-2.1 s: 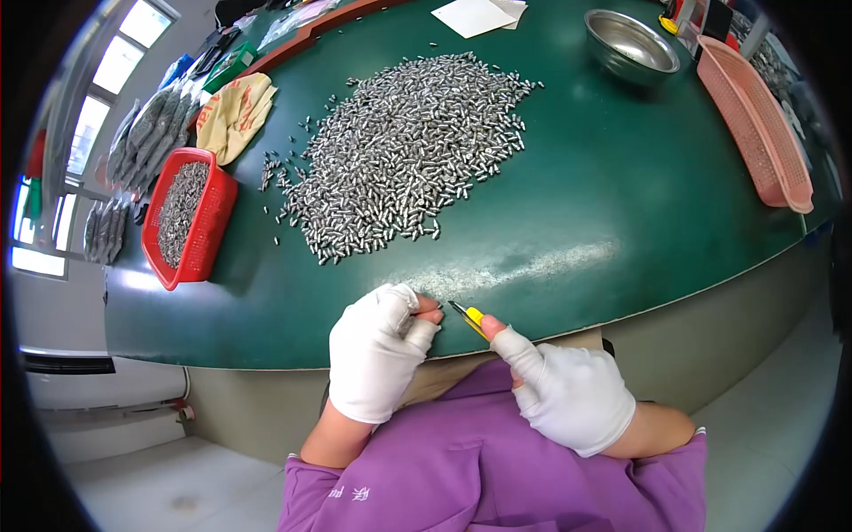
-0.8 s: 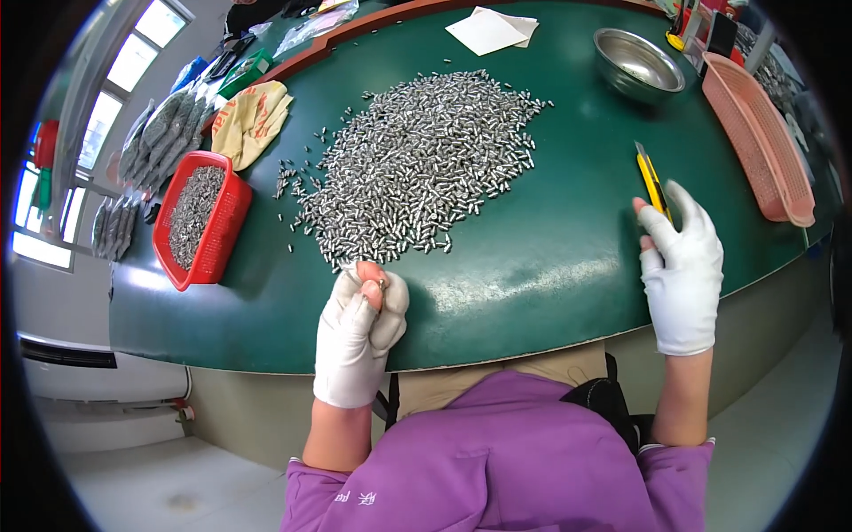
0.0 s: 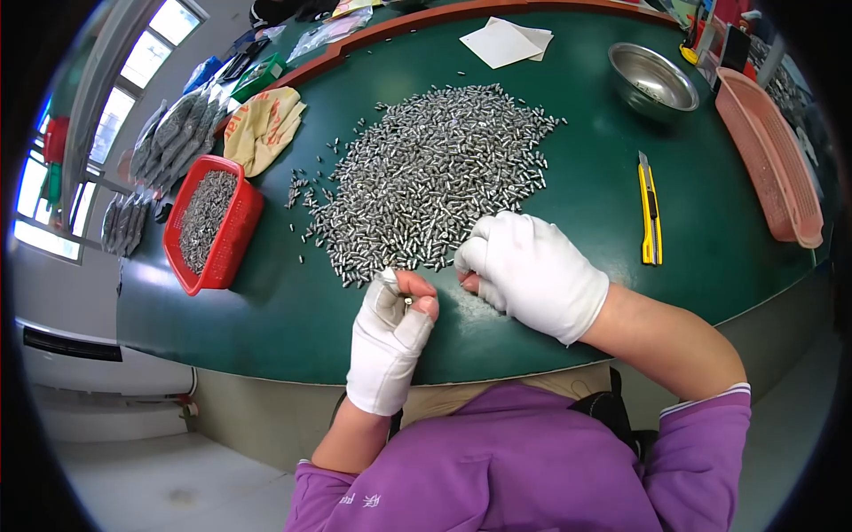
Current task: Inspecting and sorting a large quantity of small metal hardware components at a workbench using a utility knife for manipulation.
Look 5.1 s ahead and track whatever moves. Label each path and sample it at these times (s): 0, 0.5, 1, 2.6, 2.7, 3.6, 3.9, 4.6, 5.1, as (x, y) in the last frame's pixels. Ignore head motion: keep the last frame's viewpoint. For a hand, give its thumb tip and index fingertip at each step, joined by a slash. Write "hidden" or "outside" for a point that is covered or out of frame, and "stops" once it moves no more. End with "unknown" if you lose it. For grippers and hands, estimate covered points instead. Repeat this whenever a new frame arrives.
yellow utility knife: (650, 210) (650, 210) (650, 210) (489, 356) (489, 356) (574, 251) (570, 251) (599, 210) (610, 225)
handful of small metal parts: (407, 302) (416, 303) hidden hidden hidden (396, 288) (404, 293) (423, 303) (431, 314)
left hand: (434, 296)/(422, 286) (443, 301)/(438, 295) (449, 332)/(444, 329) (447, 346)/(439, 343) (447, 346)/(440, 342) (415, 287)/(413, 274) (423, 278)/(424, 264) (406, 310)/(431, 256) (428, 315)/(434, 257)
right hand: (473, 280)/(475, 267) (458, 294)/(458, 278) (656, 231)/(678, 186) (532, 414)/(505, 352) (535, 412)/(505, 351) (597, 305)/(585, 245) (596, 305)/(584, 247) (589, 279)/(583, 236) (444, 301)/(434, 285)

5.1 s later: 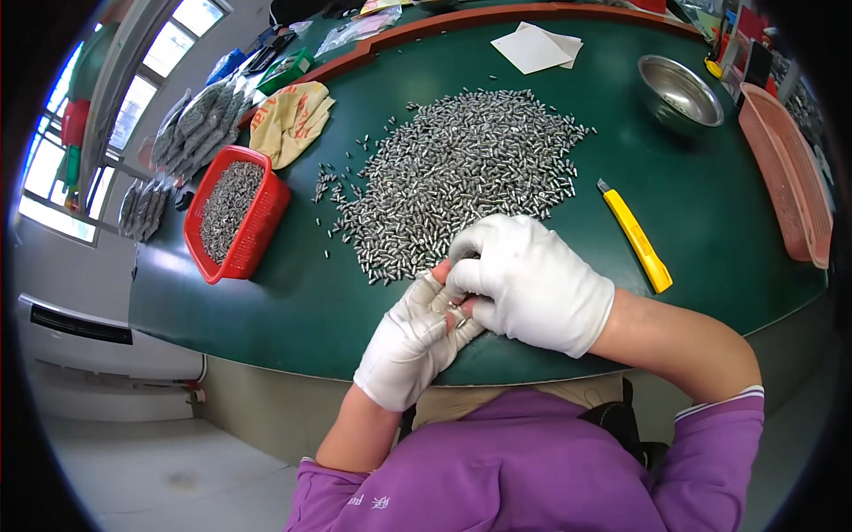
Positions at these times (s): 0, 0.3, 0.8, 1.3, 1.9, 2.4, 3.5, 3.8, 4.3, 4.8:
handful of small metal parts: (457, 314) (465, 302) (462, 303) (463, 301) (457, 296) (452, 293) (457, 290) (455, 294) (451, 301) (460, 291)
left hand: (456, 314)/(461, 257) (461, 308)/(467, 256) (458, 306)/(466, 256) (466, 301)/(474, 260) (446, 281)/(461, 250) (460, 307)/(460, 250) (447, 294)/(456, 266) (437, 294)/(458, 272) (395, 265)/(462, 252) (447, 290)/(466, 266)
right hand: (470, 301)/(461, 286) (480, 293)/(474, 276) (473, 284)/(465, 271) (482, 253)/(475, 242) (470, 313)/(470, 294) (472, 306)/(471, 281) (476, 287)/(471, 267) (479, 269)/(481, 255) (471, 300)/(465, 279) (474, 284)/(467, 270)

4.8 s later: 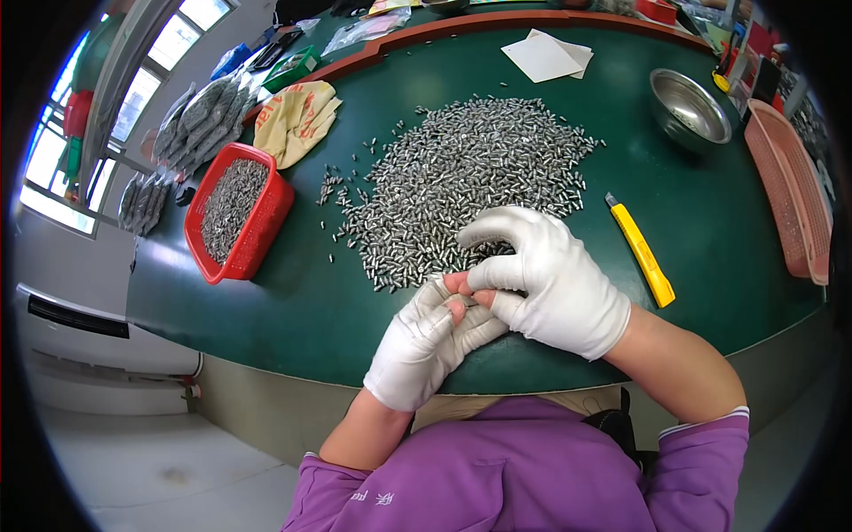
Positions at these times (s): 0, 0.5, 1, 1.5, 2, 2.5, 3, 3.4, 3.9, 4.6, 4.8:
small metal part: hidden hidden hidden hidden hidden hidden hidden hidden (472, 296) (456, 288) hidden
left hand: (454, 302)/(473, 276) (450, 298)/(470, 294) (430, 296)/(454, 296) outside outside outside (401, 374)/(438, 385) (437, 293)/(455, 279) (465, 298)/(473, 285) (442, 286)/(450, 287) (433, 284)/(440, 285)
right hand: (481, 296)/(475, 281) (493, 265)/(476, 252) (516, 252)/(492, 249) (515, 249)/(491, 248) (510, 249)/(488, 246) (523, 231)/(498, 229) (525, 244)/(517, 247) (517, 256)/(522, 248) (475, 301)/(476, 285) (480, 287)/(481, 270) (497, 266)/(500, 256)

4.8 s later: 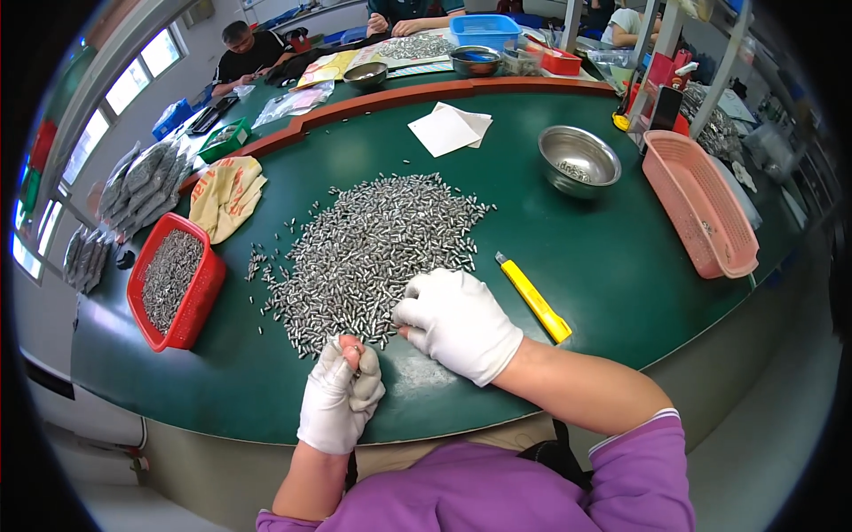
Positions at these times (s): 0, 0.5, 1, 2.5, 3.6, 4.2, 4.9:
yellow utility knife: (534, 298) (534, 298) (534, 298) (534, 298) (534, 298) (532, 299) (482, 432)
small metal part: hidden hidden hidden (400, 308) hidden hidden (402, 406)
left hand: (346, 348)/(353, 349) (347, 356)/(345, 351) (364, 301)/(366, 297) (389, 313)/(402, 316) (369, 306)/(378, 303) (382, 314)/(388, 311) (394, 412)/(393, 404)
right hand: (404, 328)/(405, 320) (396, 334)/(401, 328) (403, 287)/(408, 273) (418, 316)/(410, 300) (426, 311)/(426, 301) (507, 257)/(518, 231) (488, 454)/(477, 402)

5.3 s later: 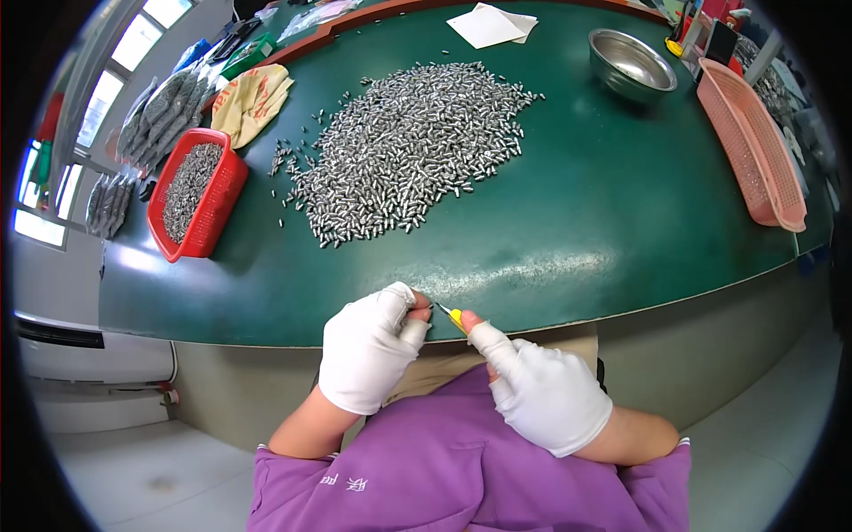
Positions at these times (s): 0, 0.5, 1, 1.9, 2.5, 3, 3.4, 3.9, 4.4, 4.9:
yellow utility knife: (461, 322) (458, 326) (450, 318) (465, 335) (455, 188) (504, 83) (532, 101) (547, 108) stops
small metal part: (433, 306) (433, 309) (428, 306) hidden hidden (400, 180) (391, 181) hidden hidden hidden
left hand: (416, 313)/(416, 306) (427, 317)/(418, 316) (421, 314)/(413, 316) (461, 331)/(453, 315) (410, 193)/(432, 210) (393, 176)/(397, 186) (377, 175)/(391, 182) (412, 192)/(428, 213) (413, 202)/(414, 208) (421, 209)/(412, 210)
right hand: (500, 374)/(468, 317) (496, 374)/(468, 313) (484, 373)/(466, 306) (467, 342)/(473, 318) (442, 212)/(454, 181) (503, 106)/(507, 84) (536, 122)/(544, 107) (441, 204)/(422, 174) (437, 207)/(434, 189) (441, 214)/(433, 191)

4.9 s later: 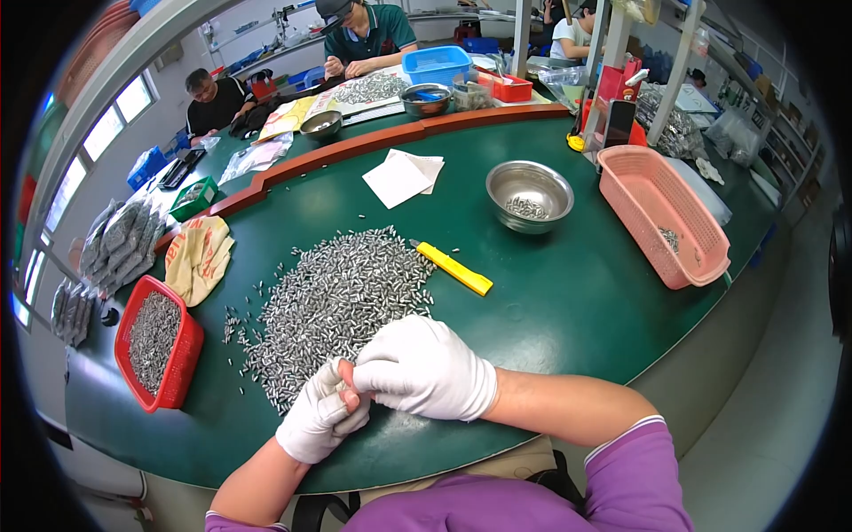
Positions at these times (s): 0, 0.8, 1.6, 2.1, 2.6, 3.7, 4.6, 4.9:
left hand: (354, 392)/(349, 388) (357, 398)/(352, 391) (356, 399)/(354, 389) (357, 399)/(354, 393) (339, 380)/(345, 378) (331, 366)/(340, 358) (335, 373)/(348, 370) (337, 371)/(352, 371)
right hand: (371, 391)/(361, 380) (373, 398)/(363, 385) (374, 396)/(363, 384) (373, 398)/(370, 386) (372, 375)/(369, 364) (413, 347)/(412, 342) (393, 346)/(381, 335) (390, 347)/(379, 339)

